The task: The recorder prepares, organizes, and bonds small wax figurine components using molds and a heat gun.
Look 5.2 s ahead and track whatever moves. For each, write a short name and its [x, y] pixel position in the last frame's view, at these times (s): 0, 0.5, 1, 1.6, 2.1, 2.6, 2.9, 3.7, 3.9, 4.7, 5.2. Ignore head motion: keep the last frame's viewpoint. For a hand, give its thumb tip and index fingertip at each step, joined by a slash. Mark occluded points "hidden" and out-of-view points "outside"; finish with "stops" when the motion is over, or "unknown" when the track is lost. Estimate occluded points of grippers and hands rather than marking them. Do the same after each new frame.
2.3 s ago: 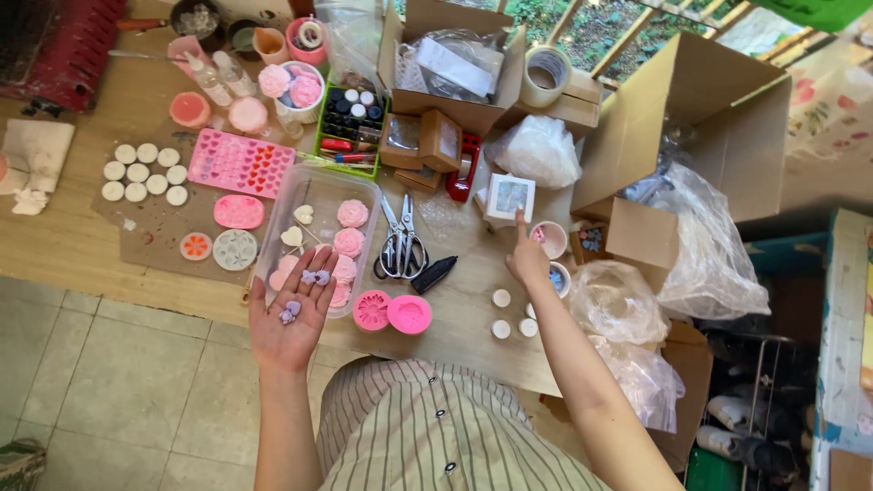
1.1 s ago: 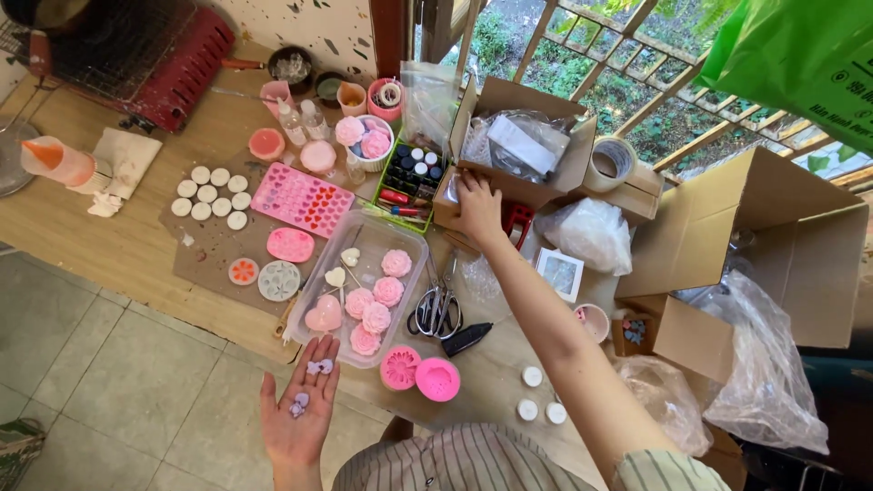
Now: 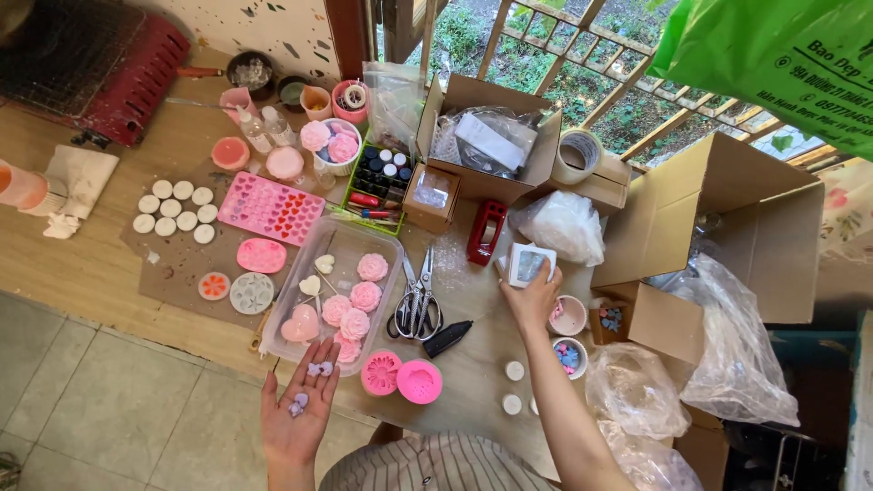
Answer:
small purple wax figurines: [310, 386] [312, 387] [310, 382] [311, 377] [406, 343] [480, 378] [489, 377] [498, 367] [499, 371] [487, 371] [496, 365]
white window box: [529, 267] [535, 271] [478, 209] [464, 175] [436, 185] stops
left hand: [271, 373]/[316, 345] [277, 369]/[322, 344] [276, 364]/[323, 339] [274, 358]/[323, 334] [364, 305]/[432, 300] [446, 325]/[517, 334] [458, 328]/[524, 335] [466, 317]/[533, 329] [466, 315]/[535, 330] [478, 312]/[547, 333] [454, 310]/[525, 310]
right hand: [505, 281]/[552, 260] [517, 295]/[550, 253] [479, 243]/[493, 180] [470, 228]/[482, 154] [520, 301]/[520, 294] [504, 388]/[519, 367] [514, 386]/[530, 365] [544, 379]/[554, 376] [524, 391]/[541, 365] [506, 387]/[508, 370] [507, 386]/[517, 385]

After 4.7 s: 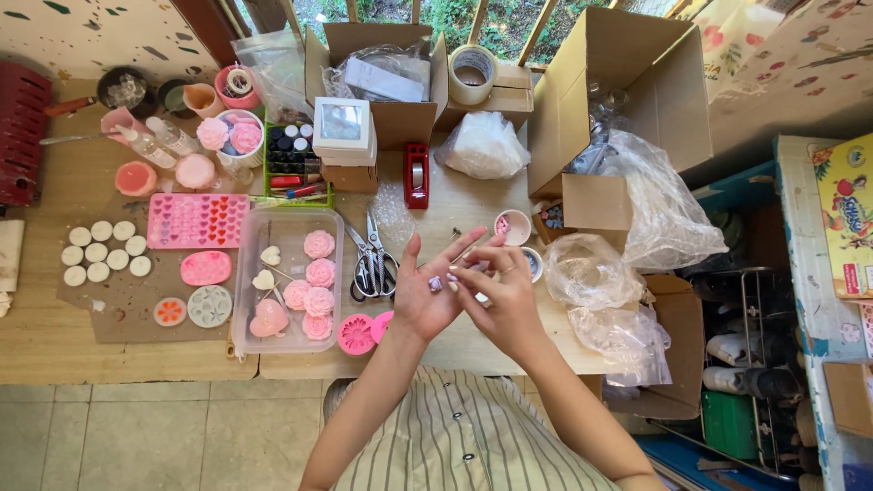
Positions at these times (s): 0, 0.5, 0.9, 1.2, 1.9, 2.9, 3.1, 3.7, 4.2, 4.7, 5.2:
small purple wax figurines: [441, 281] [447, 272] [440, 275] [436, 275] [411, 282] [434, 295] [429, 295] [432, 302] [452, 303] [527, 393] outside
white tealight candle: [512, 312] [512, 312] [512, 312] [512, 312] [512, 312] [512, 312] [512, 312] [512, 312] [518, 293] outside outside
left hand: [415, 230]/[486, 231] [392, 234]/[460, 216] [381, 235]/[455, 219] [372, 236]/[449, 221] [350, 245]/[419, 227] [415, 242]/[484, 254] [409, 247]/[472, 258] [394, 244]/[457, 255] [433, 251]/[481, 261] [535, 337]/[573, 358] outside
right hand: [458, 287]/[454, 270] [464, 289]/[474, 286] [521, 253]/[520, 246] [460, 312]/[460, 307] [525, 232]/[523, 227] [440, 305]/[435, 288] [434, 302]/[429, 288] [516, 242]/[519, 239] [498, 303]/[515, 292] outside outside

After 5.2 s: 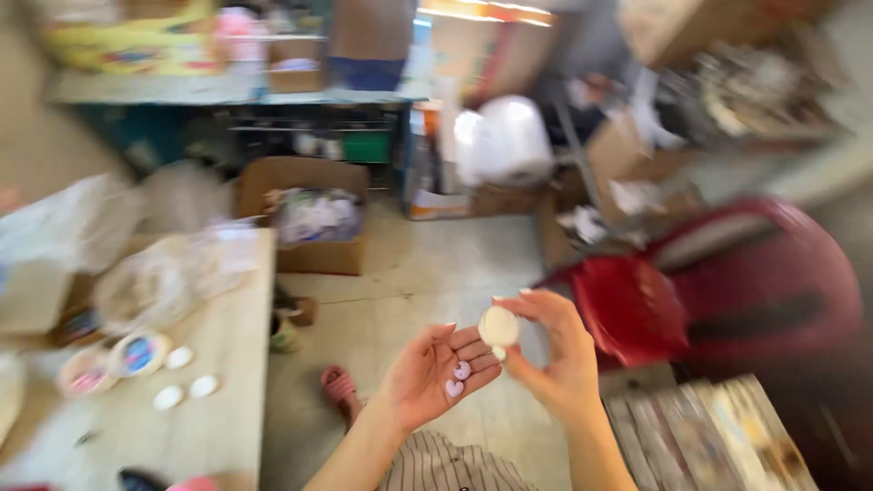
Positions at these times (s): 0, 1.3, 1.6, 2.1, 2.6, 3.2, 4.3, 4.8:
small purple wax figurines: [458, 379] outside outside outside outside outside outside outside
white tealight candle: [498, 326] outside outside outside outside outside outside outside
left hand: [450, 321]/[494, 325] outside outside outside outside outside outside outside
right hand: [501, 352]/[525, 295] outside outside outside unknown

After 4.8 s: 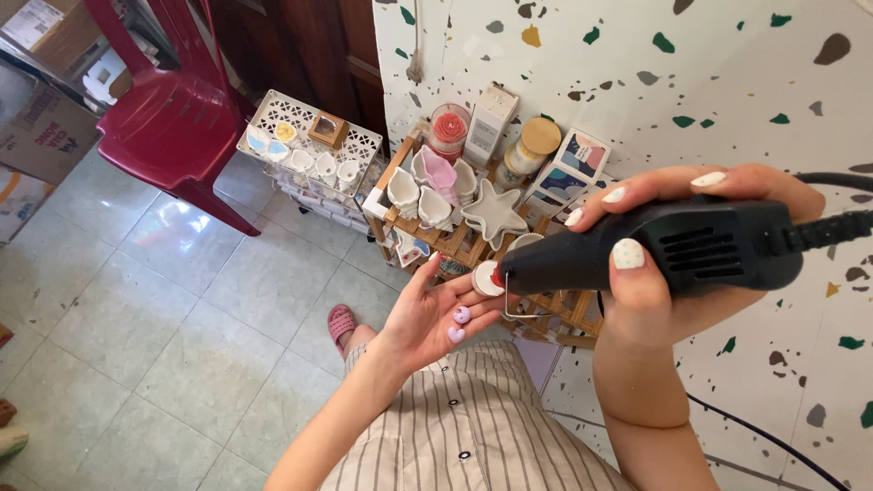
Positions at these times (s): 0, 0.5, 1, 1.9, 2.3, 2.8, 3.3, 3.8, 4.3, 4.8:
black heat gun with red nozzle: [655, 252] [660, 256] [649, 251] [636, 247] [635, 249] [628, 251] [623, 251] [612, 250] [606, 244] [601, 243]
right hand: [628, 235]/[704, 206] [637, 229]/[708, 206] [616, 237]/[692, 206] [597, 222]/[673, 194] [596, 228]/[673, 197] [595, 227]/[668, 198] [584, 229]/[660, 197] [565, 233]/[630, 194] [555, 228]/[619, 187] [547, 227]/[610, 188]

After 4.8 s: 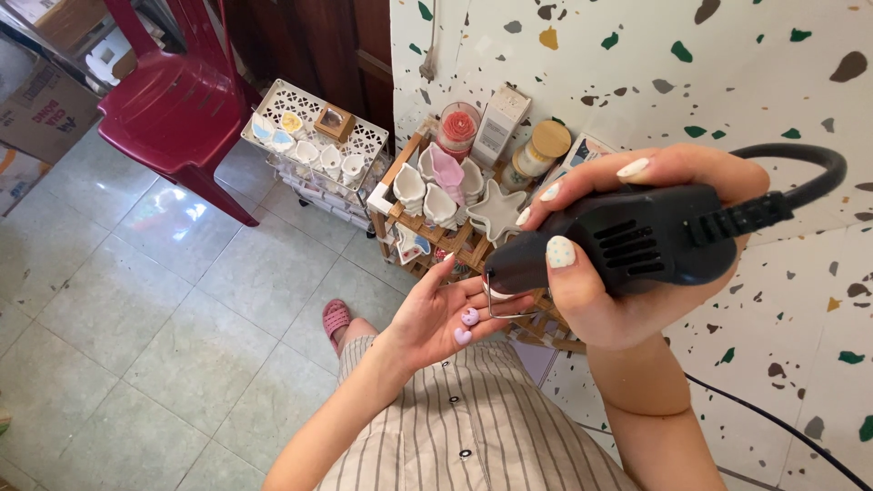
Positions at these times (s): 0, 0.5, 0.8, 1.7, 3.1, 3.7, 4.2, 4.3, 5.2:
black heat gun with red nozzle: [618, 244] [616, 241] [611, 233] [610, 215] [609, 216] [611, 209] stops
right hand: [566, 226]/[634, 188] [563, 224]/[627, 184] [569, 215]/[633, 177] [570, 200]/[643, 161] [568, 204]/[638, 161] [571, 200]/[646, 157] [571, 195]/[641, 153] stops

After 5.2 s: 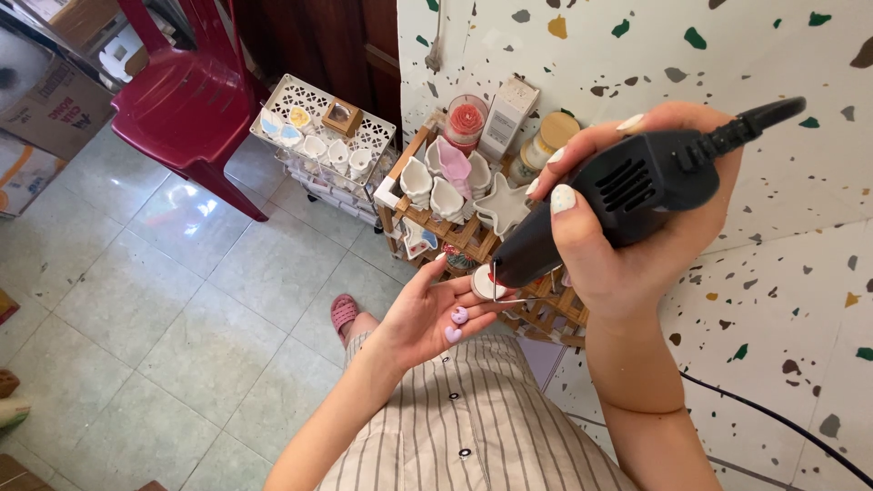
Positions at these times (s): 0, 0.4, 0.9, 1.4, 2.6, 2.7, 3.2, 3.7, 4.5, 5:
small purple wax figurines: [456, 325] [455, 326] [456, 325] [455, 326] [455, 328] [455, 327] [471, 316] [471, 298] [464, 290] [463, 291]
white tealight candle: [487, 282] [487, 283] [487, 283] [487, 284] [487, 284] [487, 283] [503, 274] [486, 247] [474, 246] [472, 247]
black heat gun with red nozzle: [611, 199] [611, 198] [611, 198] [612, 197] [755, 210] [768, 242] [641, 298] [633, 303] stops
left hand: [442, 253]/[501, 278] [443, 254]/[500, 277] [442, 253]/[502, 277] [442, 253]/[502, 277] [441, 258]/[500, 278] [440, 259]/[501, 280] [457, 247]/[516, 270] [439, 233]/[501, 241] [428, 243]/[486, 234] [429, 248]/[483, 239]
right hand: [571, 186]/[645, 146] [572, 186]/[645, 147] [567, 183]/[646, 142] [570, 179]/[646, 142] [791, 186]/[812, 185] [773, 217]/[845, 219] [651, 333]/[638, 320] [534, 308]/[536, 292] [486, 268]/[494, 246] [474, 270]/[483, 245]

